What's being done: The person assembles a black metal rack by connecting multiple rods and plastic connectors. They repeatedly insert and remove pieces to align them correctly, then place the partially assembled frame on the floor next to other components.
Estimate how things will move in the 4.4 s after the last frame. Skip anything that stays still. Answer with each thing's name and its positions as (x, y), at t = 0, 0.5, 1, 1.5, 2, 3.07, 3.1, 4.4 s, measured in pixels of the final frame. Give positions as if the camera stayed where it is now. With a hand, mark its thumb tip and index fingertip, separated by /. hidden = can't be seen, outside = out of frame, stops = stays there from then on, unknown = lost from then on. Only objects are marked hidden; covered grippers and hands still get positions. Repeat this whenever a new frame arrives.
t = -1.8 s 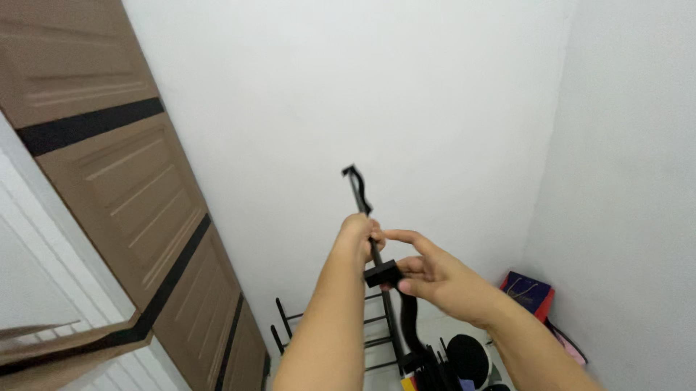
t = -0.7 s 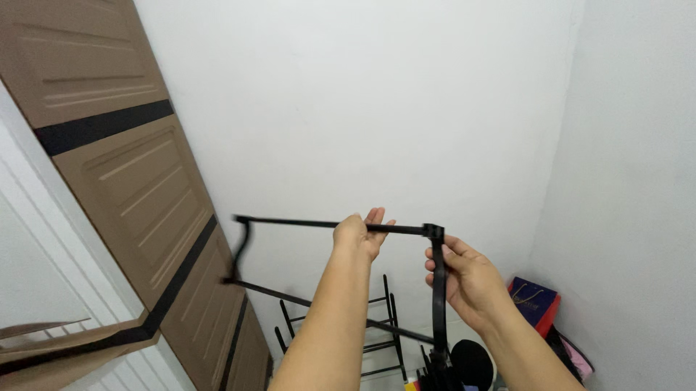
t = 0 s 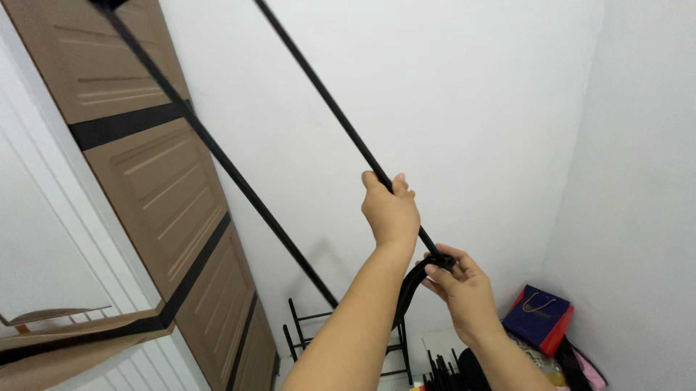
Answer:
black two-rod rack frame: (283, 147) (339, 132) (304, 184) (366, 254) (373, 256) (361, 272) (362, 271) (360, 205)
black curved plastic connector: (409, 288) (407, 306) (413, 296) (417, 313) (416, 316) (395, 365) (399, 370) (424, 276)
left hand: (398, 176)/(391, 182) (424, 173)/(411, 174) (384, 162)/(382, 171) (381, 215)/(395, 225) (384, 214)/(396, 223) (363, 259)/(370, 265) (362, 260)/(370, 267) (366, 217)/(373, 238)
right hand: (431, 267)/(435, 248) (431, 273)/(423, 256) (441, 268)/(425, 253) (426, 279)/(421, 267) (426, 280)/(418, 267) (372, 330)/(380, 321) (373, 335)/(382, 326) (447, 216)/(443, 227)

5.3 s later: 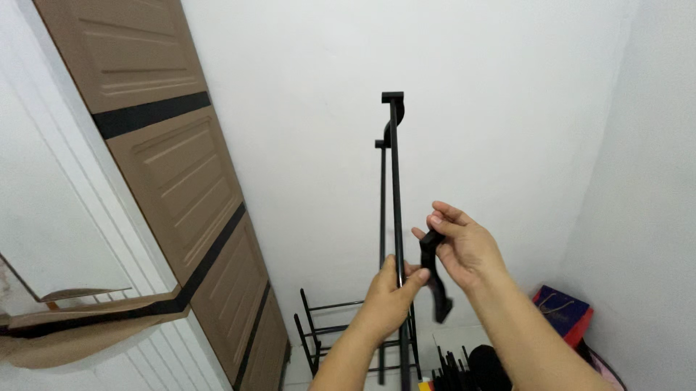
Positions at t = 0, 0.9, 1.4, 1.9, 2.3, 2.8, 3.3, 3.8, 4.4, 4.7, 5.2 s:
black two-rod rack frame: (391, 234) (365, 233) (378, 261) (373, 266) (374, 262) (371, 259) (383, 237) (390, 260) (296, 311) (314, 302) (323, 312)
black curved plastic connector: (433, 277) (409, 304) (382, 289) (384, 295) (385, 299) (426, 285) (425, 245) (385, 243) (377, 280) (374, 266) (376, 257)
left hand: (423, 273)/(413, 275) (394, 267)/(388, 266) (386, 263)/(397, 270) (401, 263)/(404, 277) (401, 266)/(401, 279) (392, 271)/(389, 290) (394, 342)/(381, 332) (354, 369)/(354, 363) (328, 200)/(331, 230) (326, 186)/(329, 229) (338, 194)/(350, 217)
right hand: (436, 216)/(436, 205) (426, 233)/(409, 234) (410, 252)/(405, 236) (415, 256)/(410, 246) (419, 255)/(414, 242) (444, 247)/(436, 237) (420, 183)/(417, 191) (385, 186)/(373, 185) (338, 222)/(336, 253) (336, 221)/(350, 249) (346, 215)/(347, 232)

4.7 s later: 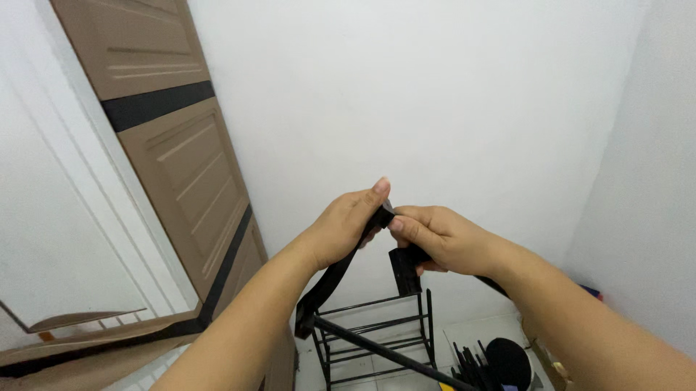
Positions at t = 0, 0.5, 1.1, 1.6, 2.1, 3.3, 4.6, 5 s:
black two-rod rack frame: (375, 310) (386, 320) (379, 337) (384, 342) (390, 346) (449, 304) (400, 311) (428, 292)
black curved plastic connector: (440, 266) (440, 256) (440, 290) (449, 299) (448, 295) (435, 222) (454, 318) (484, 290)
left hand: (382, 179)/(380, 227) (407, 188)/(402, 213) (392, 227)/(371, 255) (406, 248)/(381, 272) (401, 247)/(393, 269) (460, 269)/(434, 239) (409, 198)/(405, 216) (395, 148)/(405, 187)
right hand: (394, 218)/(408, 248) (405, 211)/(401, 230) (427, 267)/(397, 243) (430, 265)/(414, 254) (423, 245)/(416, 251) (419, 222)/(421, 213) (425, 221)/(441, 259) (442, 169)/(412, 207)

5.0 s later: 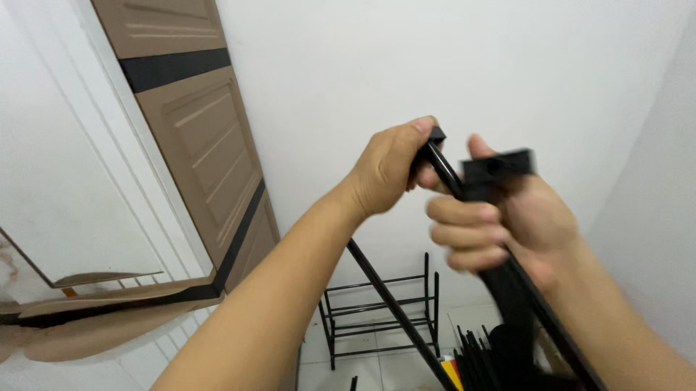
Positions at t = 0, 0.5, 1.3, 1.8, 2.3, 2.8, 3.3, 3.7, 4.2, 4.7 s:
black two-rod rack frame: (446, 272) (425, 285) (408, 298) (413, 298) (405, 293) (403, 287) (394, 305) (405, 270) (416, 308) (422, 309)
black curved plastic connector: (506, 272) (458, 274) (452, 281) (452, 293) (438, 280) (438, 260) (425, 226) (403, 205) (374, 231) (358, 260)
left hand: (420, 125)/(426, 166) (410, 153)/(415, 189) (425, 187)/(401, 225) (390, 167)/(405, 204) (400, 161)/(399, 200) (410, 173)/(384, 187) (391, 238)/(403, 186) (403, 215)/(391, 184) (406, 223)/(377, 174) (420, 245)/(408, 218)
right hand: (469, 148)/(436, 184) (425, 182)/(401, 209) (413, 211)/(403, 236) (412, 199)/(399, 223) (410, 203)/(391, 223) (422, 225)/(396, 219) (435, 186)/(431, 158) (417, 202)/(417, 190) (422, 199)/(425, 238) (440, 227)/(455, 263)

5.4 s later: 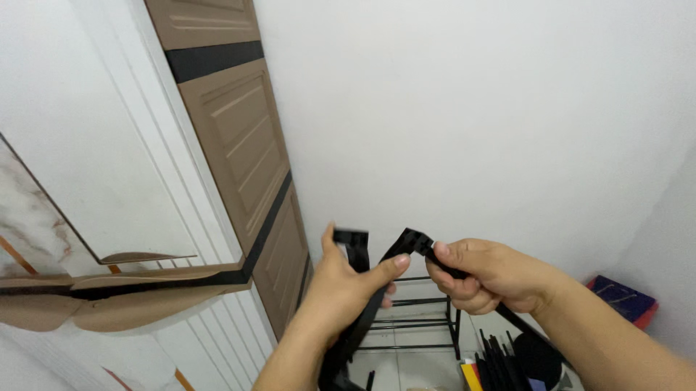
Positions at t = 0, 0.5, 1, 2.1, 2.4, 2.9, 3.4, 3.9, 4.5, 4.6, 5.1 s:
black two-rod rack frame: (430, 315) (436, 311) (428, 325) (437, 298) (431, 295) (474, 281) (449, 302) (484, 274) (486, 252) (487, 250) (511, 271)
black curved plastic connector: (355, 288) (348, 297) (356, 289) (338, 232) (338, 223) (364, 216) (356, 278) (363, 281) (382, 223) (384, 221) (307, 227)
left hand: (404, 262)/(347, 243) (368, 258)/(298, 220) (407, 237)/(407, 240) (410, 209)/(407, 210) (411, 202)/(408, 207) (405, 196)/(393, 210) (418, 224)/(411, 234) (434, 193)/(417, 208) (457, 213)/(432, 180) (461, 218)/(434, 189) (422, 235)/(420, 190)
right hand: (440, 241)/(458, 282) (450, 247)/(475, 287) (448, 230)/(465, 267) (439, 203)/(419, 229) (447, 204)/(443, 237) (425, 203)/(439, 201) (455, 207)/(429, 244) (453, 189)/(454, 185) (433, 214)/(440, 208) (434, 220)/(442, 214) (425, 244)/(441, 229)

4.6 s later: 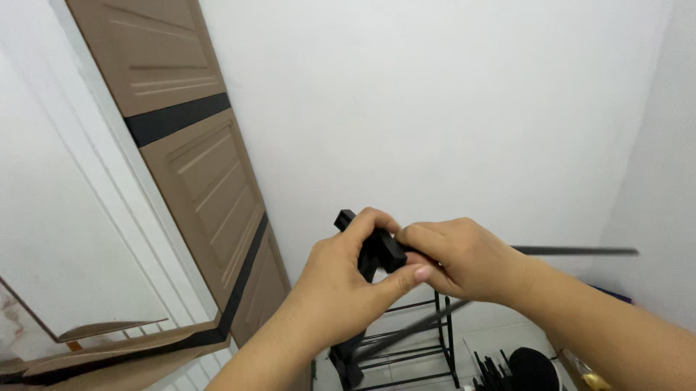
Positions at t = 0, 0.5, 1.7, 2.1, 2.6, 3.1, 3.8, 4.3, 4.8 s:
black two-rod rack frame: (457, 288) (482, 307) (434, 336) (453, 360) (460, 374) (466, 375) (436, 387) (427, 380) (466, 350)
black curved plastic connector: (353, 272) (278, 286) (395, 347) (420, 381) outside (441, 377) (403, 385) (362, 388) (415, 369)
left hand: (424, 262)/(399, 233) (393, 280)/(386, 234) (422, 301)/(416, 302) (442, 299)/(436, 286) (439, 333)/(438, 339) (455, 341)/(451, 349) (436, 364)/(427, 366) (428, 316)/(422, 337) (413, 279)/(421, 299)
right hand: (405, 261)/(412, 253) (399, 286)/(412, 269) (415, 294)/(428, 296) (423, 286)/(421, 284) (425, 309)/(436, 325) (430, 311)/(442, 329) (426, 379)/(425, 380) (439, 332)/(418, 366) (434, 295)/(436, 289)

